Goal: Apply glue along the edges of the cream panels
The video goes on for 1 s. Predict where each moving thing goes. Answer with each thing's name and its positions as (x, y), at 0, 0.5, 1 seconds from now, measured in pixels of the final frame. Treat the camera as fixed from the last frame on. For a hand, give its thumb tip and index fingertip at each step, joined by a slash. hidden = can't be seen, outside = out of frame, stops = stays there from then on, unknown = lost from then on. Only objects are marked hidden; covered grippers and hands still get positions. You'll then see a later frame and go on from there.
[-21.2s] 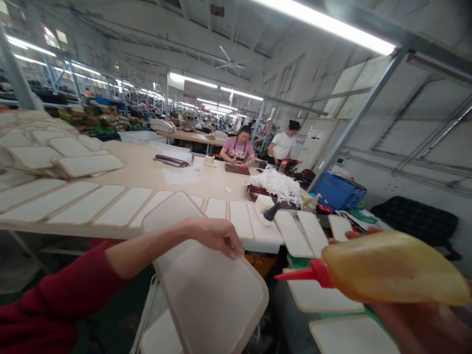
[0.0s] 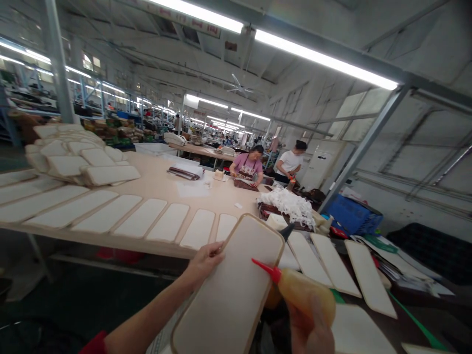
cream panel with tan edge: (230, 290) (224, 284) (217, 284)
left hand: (229, 255)/(232, 249) (223, 247)/(227, 242) (219, 244)/(225, 238)

